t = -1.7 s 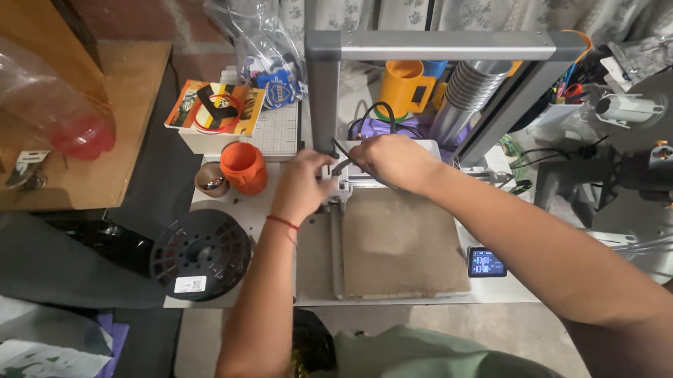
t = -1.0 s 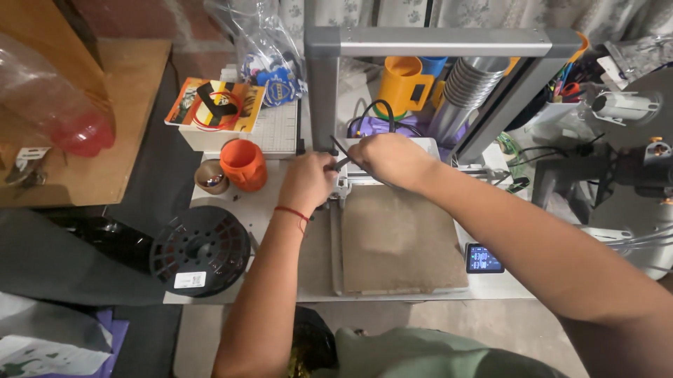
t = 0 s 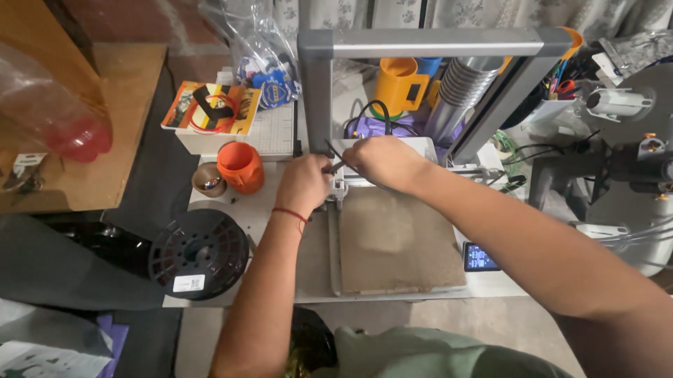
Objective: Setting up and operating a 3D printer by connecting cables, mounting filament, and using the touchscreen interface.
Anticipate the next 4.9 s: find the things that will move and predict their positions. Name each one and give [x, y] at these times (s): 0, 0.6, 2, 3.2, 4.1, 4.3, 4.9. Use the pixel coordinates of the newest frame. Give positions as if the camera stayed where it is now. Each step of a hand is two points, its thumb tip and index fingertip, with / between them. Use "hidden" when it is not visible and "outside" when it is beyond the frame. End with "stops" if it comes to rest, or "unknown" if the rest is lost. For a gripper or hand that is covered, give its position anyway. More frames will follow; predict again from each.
bundle of grey filament tubes with black cable: [342, 164] [341, 159] [440, 168] [340, 157] [340, 162] stops
left hand: [330, 176]/[332, 173] [328, 174]/[330, 170] [345, 178]/[340, 155] [330, 179]/[330, 163] [327, 183]/[327, 171] stops
right hand: [358, 162]/[360, 168] [360, 158]/[358, 164] [368, 130]/[372, 140] [358, 154]/[354, 156] [358, 160]/[356, 166] stops

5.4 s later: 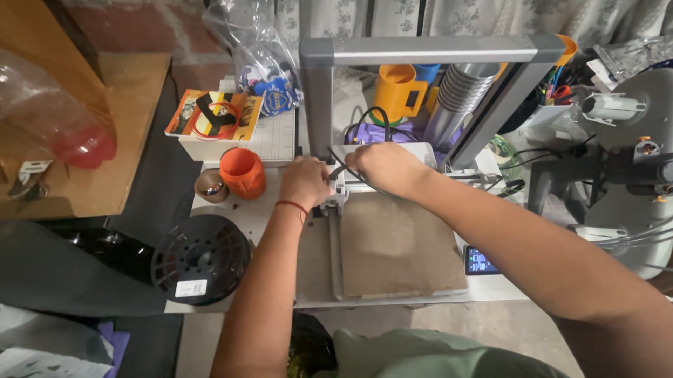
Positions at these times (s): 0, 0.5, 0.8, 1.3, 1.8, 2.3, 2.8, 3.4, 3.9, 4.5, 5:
bundle of grey filament tubes with black cable: [344, 168] [342, 168] [344, 169] [346, 171] [347, 172] [347, 173] [348, 171] [347, 168] [417, 203] [429, 215] [428, 217]
right hand: [361, 166]/[361, 173] [360, 165]/[358, 170] [361, 165]/[362, 170] [364, 168]/[366, 174] [362, 169]/[364, 174] [363, 170]/[366, 175] [365, 170]/[366, 174] [362, 165]/[364, 170] [361, 182]/[360, 181] [373, 257]/[360, 244] [388, 200]/[381, 200]

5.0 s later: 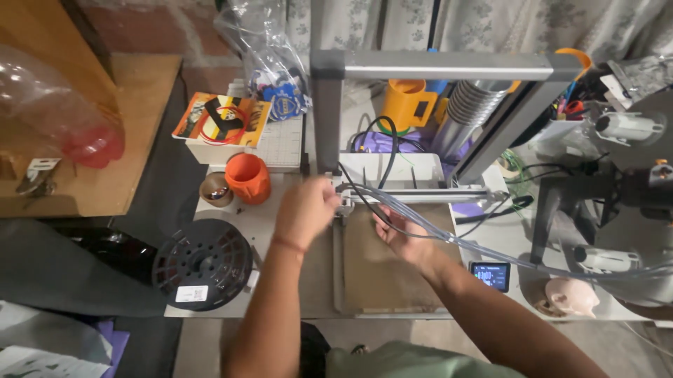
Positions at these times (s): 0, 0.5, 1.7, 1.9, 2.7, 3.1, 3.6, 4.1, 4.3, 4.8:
left hand: [338, 200]/[333, 197] [383, 216]/[379, 209] [395, 217]/[390, 205] [397, 215]/[391, 201] [402, 213]/[398, 194] [401, 211]/[396, 191] [403, 207]/[397, 184] [394, 219]/[387, 195] [341, 202]/[336, 206] [339, 192]/[336, 175]
right hand: [390, 208]/[383, 207] [389, 209]/[381, 205] [393, 215]/[390, 207] [392, 218]/[392, 212] [392, 207]/[391, 197] [394, 205]/[391, 196] [394, 212]/[393, 200] [396, 208]/[392, 196] [391, 201]/[379, 192] [378, 183]/[369, 193]

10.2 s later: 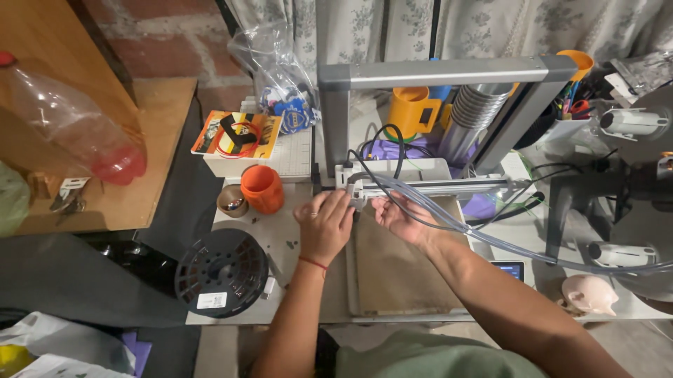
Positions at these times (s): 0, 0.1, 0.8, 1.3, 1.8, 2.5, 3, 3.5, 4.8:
left hand: [353, 207]/[352, 195] [347, 207]/[351, 195] [354, 196]/[347, 185] [353, 193]/[347, 186] [349, 201]/[343, 188] [348, 199]/[350, 193] [356, 198]/[354, 195] [360, 198]/[350, 189] [478, 328]/[486, 325]
right hand: [391, 193]/[386, 196] [389, 192]/[385, 195] [390, 192]/[386, 195] [393, 190]/[388, 194] [385, 198]/[379, 199] [371, 213]/[355, 187] [402, 197]/[401, 194] [404, 193]/[394, 196] [519, 283]/[481, 280]

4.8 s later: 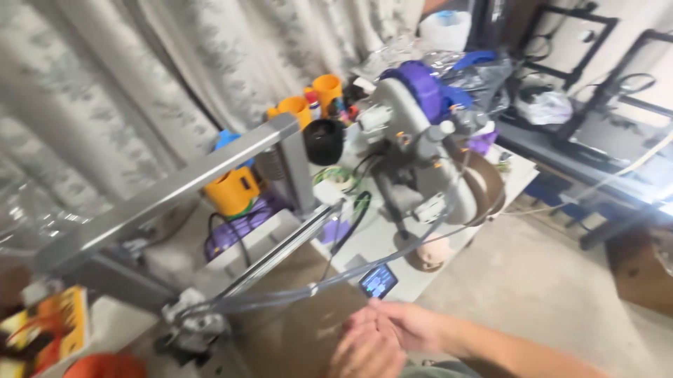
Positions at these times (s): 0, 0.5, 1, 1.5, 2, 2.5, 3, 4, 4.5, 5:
bundle of grey filament tubes with black cable: [313, 289] [313, 289] [313, 289] [313, 289] [407, 238] [412, 252] [404, 252] [400, 250] [400, 249] [450, 225]
left hand: [379, 357]/[382, 351] [480, 282]/[487, 272] [451, 165]/[453, 174] [479, 125]/[468, 129] [403, 131]/[398, 131] [402, 136]/[411, 136] [400, 156]/[405, 140] [411, 160]/[406, 131] [406, 159]/[405, 133] [383, 138]/[380, 107]
right hand: [372, 306]/[347, 325] [628, 217]/[639, 241] [606, 187]/[597, 199] [464, 125]/[455, 118] [446, 120]/[437, 120] [427, 133]/[430, 134] [424, 136]/[426, 135] [423, 138]/[424, 139] [417, 137]/[419, 137] [549, 98]/[551, 98]

